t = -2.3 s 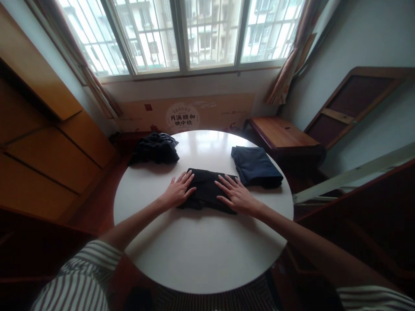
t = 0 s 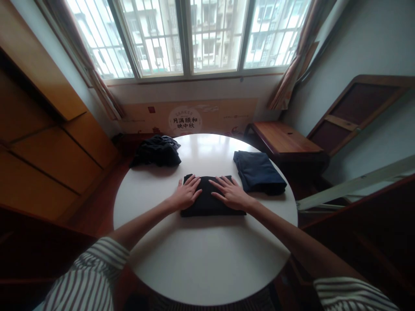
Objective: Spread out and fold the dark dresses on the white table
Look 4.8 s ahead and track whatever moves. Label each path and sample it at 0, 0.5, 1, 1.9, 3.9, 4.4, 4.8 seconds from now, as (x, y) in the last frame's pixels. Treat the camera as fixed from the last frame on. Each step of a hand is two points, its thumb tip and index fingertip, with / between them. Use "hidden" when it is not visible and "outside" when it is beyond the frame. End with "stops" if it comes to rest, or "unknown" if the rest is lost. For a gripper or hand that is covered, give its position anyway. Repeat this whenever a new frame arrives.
folded black dress: (211, 197) (212, 197) (233, 191) (263, 169) (268, 170) stops
black polo dress: (155, 154) (155, 154) (155, 154) (155, 154) (210, 198) (201, 204) (194, 201)
left hand: (200, 190)/(203, 181) (195, 187)/(192, 184) (220, 177)/(221, 160) (259, 181)/(246, 174) (212, 195)/(212, 182) (210, 198)/(210, 185) (194, 167)/(196, 167)
right hand: (215, 193)/(211, 181) (221, 185)/(227, 170) (229, 186)/(220, 173) unknown

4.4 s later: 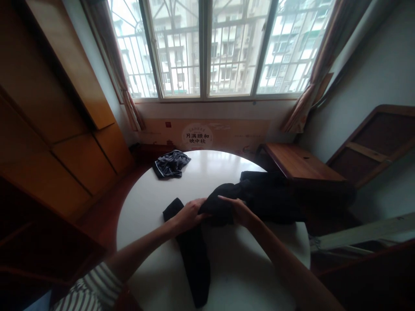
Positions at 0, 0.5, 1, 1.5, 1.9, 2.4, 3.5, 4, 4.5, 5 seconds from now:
black polo dress: (202, 221) (196, 217) (196, 222) (193, 204) (195, 223) (196, 199) (195, 207) (195, 208) (203, 211) (202, 212)
left hand: (212, 217)/(213, 203) (199, 182)/(202, 183) (213, 212)/(218, 199) (148, 153)/(153, 158) (170, 192)/(169, 196) (177, 153)/(179, 153) (184, 195)/(185, 199) (184, 200)/(188, 195) (153, 204)/(155, 198) (160, 232)/(167, 229)

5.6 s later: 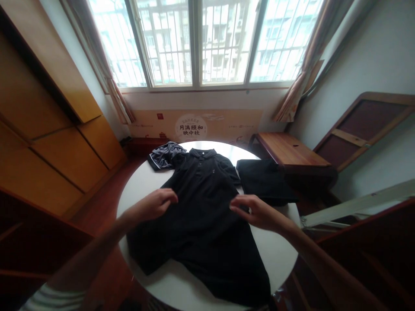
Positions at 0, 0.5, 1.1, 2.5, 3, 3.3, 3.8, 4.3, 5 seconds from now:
black polo dress: (202, 216) (205, 210) (204, 206) (201, 210) (200, 208) (201, 208) (201, 210) (198, 208) (203, 204)
left hand: (170, 201)/(177, 204) (201, 167)/(198, 161) (197, 161)/(198, 160) (156, 159)/(157, 157) (150, 231)/(148, 213) (145, 238)/(145, 227) (173, 153)/(175, 152) (168, 144)/(167, 145) (198, 162)/(194, 156)
right hand: (232, 209)/(230, 210) (205, 171)/(207, 165) (197, 184)/(198, 180) (195, 278)/(176, 266) (260, 258)/(245, 254) (271, 260)/(259, 262) (176, 214)/(171, 204) (170, 217)/(164, 203) (161, 249)/(154, 222)

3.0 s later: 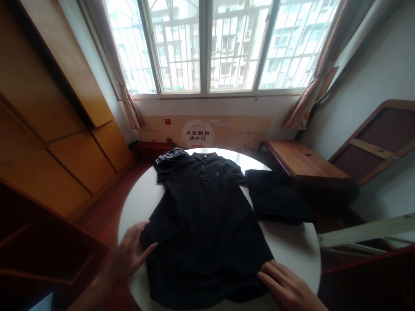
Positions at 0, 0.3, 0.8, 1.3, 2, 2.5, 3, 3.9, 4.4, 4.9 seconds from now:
black polo dress: (205, 221) (207, 221) (206, 222) (203, 219) (208, 216) (208, 219) (209, 219) (209, 219) (213, 223) (214, 223)
left hand: (152, 244)/(151, 223) (146, 251)/(147, 238) (179, 160)/(181, 159) (174, 150)/(173, 151) (204, 169)/(200, 163) (204, 169)/(200, 163) unknown
right hand: (274, 286)/(255, 280) (288, 292)/(273, 293) (180, 226)/(175, 215) (174, 229)/(168, 213) (163, 266)/(157, 234) (225, 171)/(226, 173) unknown

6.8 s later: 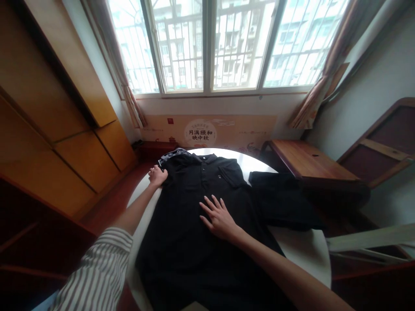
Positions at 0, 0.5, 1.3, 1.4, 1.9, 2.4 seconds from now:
black polo dress: (205, 223) (203, 223) (205, 224) (205, 225) (207, 228) (207, 238)
left hand: (169, 168)/(165, 166) (167, 166)/(165, 162) (191, 174)/(187, 166) (190, 175)/(189, 167) outside/(170, 284) (130, 295)/(146, 294)

